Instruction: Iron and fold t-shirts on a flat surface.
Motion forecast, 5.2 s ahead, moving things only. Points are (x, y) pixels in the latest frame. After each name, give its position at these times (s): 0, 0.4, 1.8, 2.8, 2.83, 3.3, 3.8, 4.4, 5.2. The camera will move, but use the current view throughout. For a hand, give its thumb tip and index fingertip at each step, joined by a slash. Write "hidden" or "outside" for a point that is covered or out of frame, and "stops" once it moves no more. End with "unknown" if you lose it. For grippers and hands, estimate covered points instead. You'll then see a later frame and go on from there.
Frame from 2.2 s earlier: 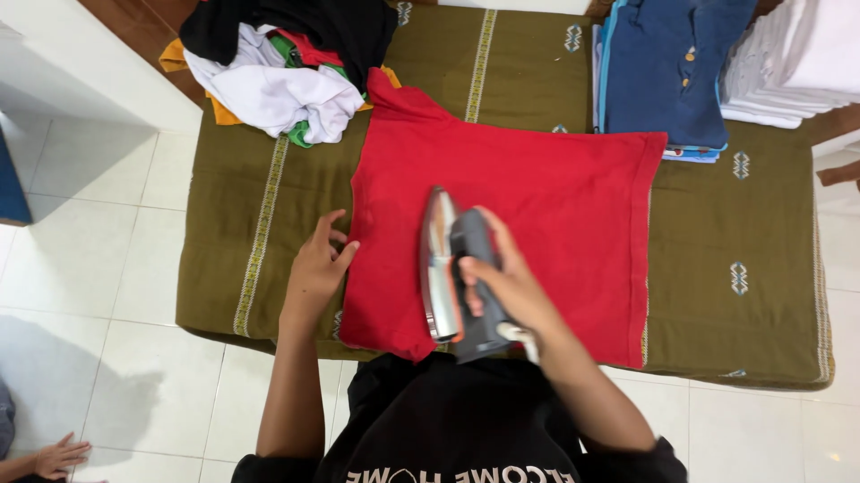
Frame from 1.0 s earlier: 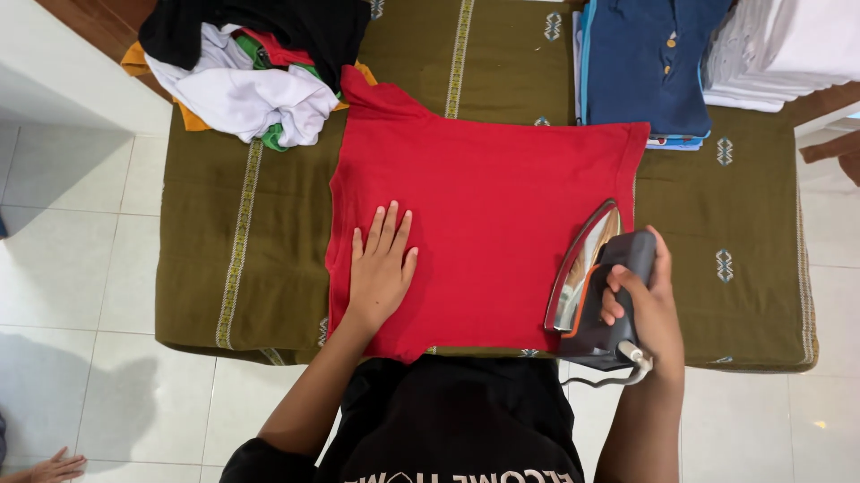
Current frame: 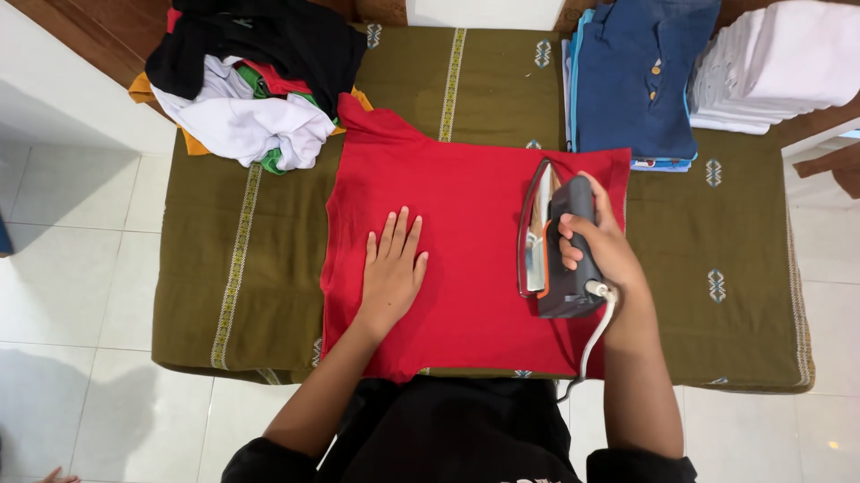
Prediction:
grey corded clothes iron: (558, 244) (442, 232) (422, 263) (432, 326) (425, 340) (554, 330) (538, 327) (388, 330) (424, 322)
left hand: (424, 255)/(415, 219) (368, 217)/(351, 188) (394, 180)/(400, 160) (396, 242)/(390, 217) (392, 247)/(390, 221) (426, 293)/(427, 257) (388, 281)/(379, 248) (331, 281)/(323, 255) (402, 290)/(392, 249)
right hand: (563, 222)/(575, 174) (429, 214)/(439, 162) (403, 246)/(403, 192) (420, 325)/(420, 266) (414, 333)/(412, 273) (558, 323)/(581, 273) (543, 322)/(556, 265) (373, 336)/(371, 276) (409, 321)/(417, 265)

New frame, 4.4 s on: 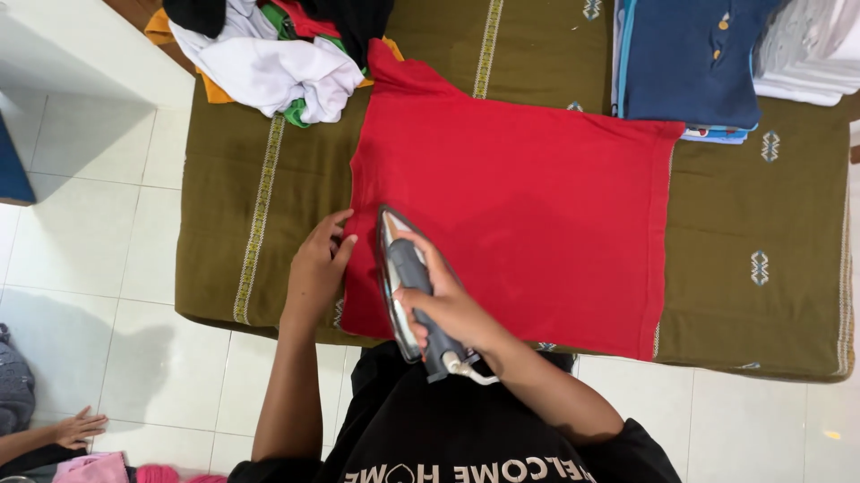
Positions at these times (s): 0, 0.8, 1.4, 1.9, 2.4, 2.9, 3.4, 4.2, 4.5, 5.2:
grey corded clothes iron: (414, 291) (450, 285) (590, 285) (537, 243) (611, 247) (419, 218) (400, 222) (460, 164) (449, 143) (438, 136)
left hand: (354, 240)/(346, 212) (428, 252)/(418, 210) (438, 257)/(428, 220) (463, 244)/(450, 203) (456, 244)/(441, 203) (386, 232)/(378, 203) (362, 236)/(361, 201) (416, 210)/(391, 173) stops
right hand: (399, 296)/(398, 235) (436, 283)/(446, 227) (605, 277)/(624, 224) (534, 230)/(542, 173) (639, 222)/(666, 175) (405, 202)/(414, 146) (382, 206)/(388, 152) (452, 144)/(436, 93) (441, 126)/(441, 94) (401, 125)/(422, 92)

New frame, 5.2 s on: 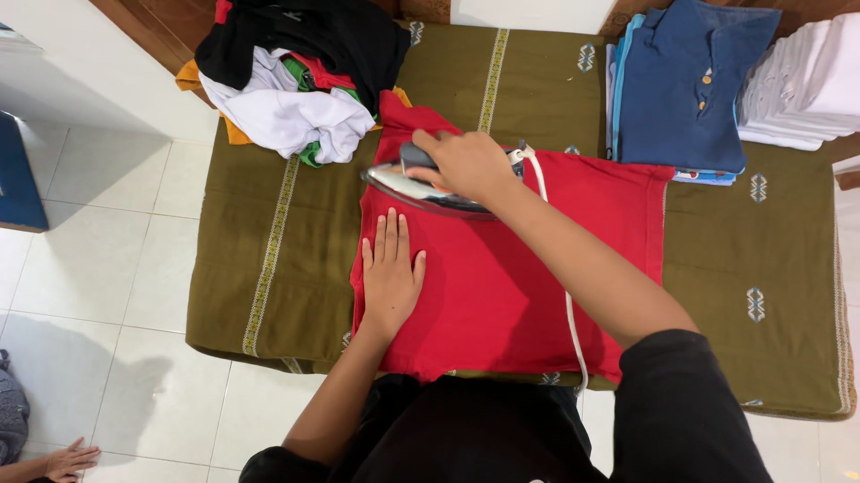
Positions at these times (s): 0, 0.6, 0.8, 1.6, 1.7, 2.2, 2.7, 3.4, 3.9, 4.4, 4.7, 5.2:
grey corded clothes iron: (443, 181) (441, 184) (446, 175) (536, 229) (569, 238) (486, 275) (621, 278) (466, 331) (493, 347) (637, 341) (550, 319) (402, 327)
left hand: (421, 252)/(399, 217) (420, 253)/(396, 217) (420, 254)/(397, 218) (434, 194)/(426, 159) (435, 194)/(423, 158) (449, 185)/(456, 164) (474, 220)/(474, 183) (411, 235)/(409, 201) (465, 278)/(468, 249) (444, 280)/(435, 244) (415, 271)/(410, 239) (368, 261)/(366, 235)
right hand: (408, 171)/(428, 140) (407, 176)/(427, 143) (412, 158)/(434, 128) (532, 201)/(537, 157) (565, 211)/(570, 167) (466, 247)/(462, 200) (639, 243)/(659, 206) (454, 319)/(447, 269) (476, 331)/(479, 279) (661, 314)/(677, 274) (551, 296)/(558, 250) (383, 323)/(387, 271)

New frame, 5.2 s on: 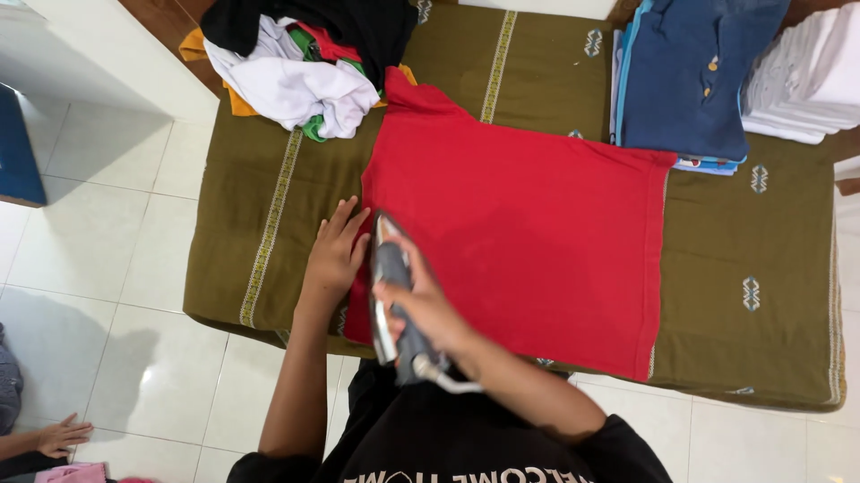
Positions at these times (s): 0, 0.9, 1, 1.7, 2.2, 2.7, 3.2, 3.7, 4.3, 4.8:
grey corded clothes iron: (396, 298) (456, 293) (515, 296) (491, 284) (508, 250) (587, 252) (422, 246) (550, 220) (449, 270) (571, 271)
left hand: (366, 236)/(365, 210) (426, 261)/(421, 223) (436, 267)/(429, 229) (427, 254)/(422, 221) (444, 242)/(436, 203) (421, 240)/(412, 202) (391, 199)/(396, 172) (443, 211)/(428, 173) (415, 196)/(428, 169) (448, 220)/(445, 183)
right hand: (377, 292)/(384, 243) (445, 281)/(456, 236) (513, 276)/(527, 234) (484, 272)/(486, 225) (504, 224)/(510, 182) (611, 221)/(623, 186) (408, 213)/(408, 170) (550, 188)/(556, 149) (429, 242)/(428, 194) (580, 241)/(592, 203)

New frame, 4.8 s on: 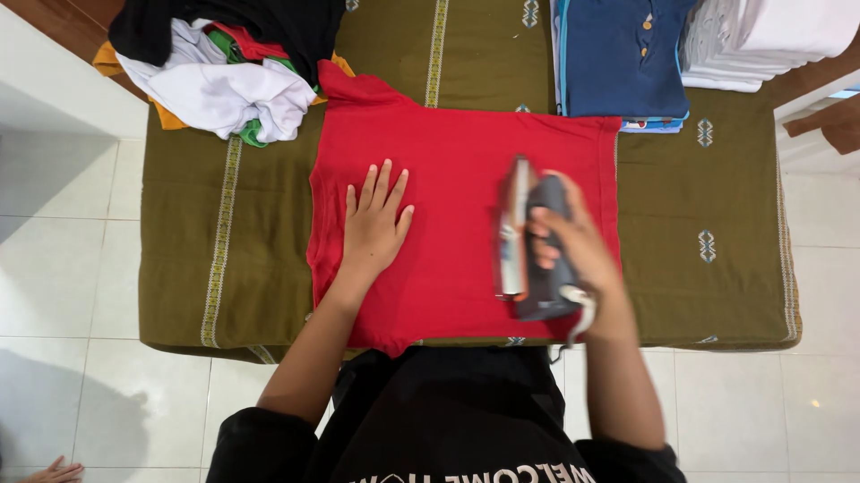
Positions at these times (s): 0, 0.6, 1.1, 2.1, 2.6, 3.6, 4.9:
grey corded clothes iron: (536, 244) (681, 278) stops
red BROMO t-shirt: (465, 223) (465, 223) (469, 224) (472, 192) (466, 202) (467, 202) (461, 199)
left hand: (410, 209)/(402, 171) (442, 281)/(434, 259) (444, 327)/(441, 316) (307, 177)/(343, 186) (313, 262)/(299, 274) (355, 180)/(338, 155) (352, 136)/(323, 103)
right hand: (539, 214)/(547, 174) (707, 245)/(712, 208) (488, 350)/(488, 313) (614, 232)/(642, 205) (618, 281)/(647, 236) (438, 206)/(450, 181) (570, 154)/(571, 128)

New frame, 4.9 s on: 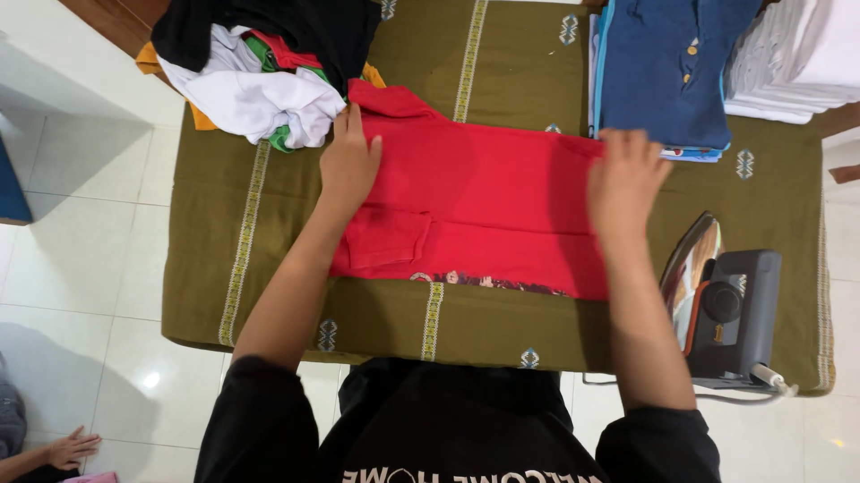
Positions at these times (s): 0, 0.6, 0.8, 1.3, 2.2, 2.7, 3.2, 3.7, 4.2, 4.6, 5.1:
red BROMO t-shirt: (484, 205) (489, 227) (491, 231) (485, 234) (490, 235) (490, 235) (566, 241) (564, 239) (550, 215) stops
left hand: (379, 138)/(352, 103) (357, 176)/(363, 141) (347, 230)/(363, 208) (323, 228)/(341, 203) (365, 224)/(338, 197) (371, 222)/(350, 189) (583, 200)/(593, 181) (513, 188)/(515, 178) (475, 228)/(468, 223) (483, 227)/(480, 225) (472, 239)/(461, 224)
right hand: (601, 166)/(604, 140) (648, 192)/(649, 183) (630, 229)/(632, 224) (635, 244)/(624, 232) (359, 248)/(356, 207) (386, 228)/(381, 201) (607, 239)/(598, 226) (611, 259)/(658, 216) (596, 245)/(612, 235) (548, 297)/(562, 282) (563, 310)/(585, 295)

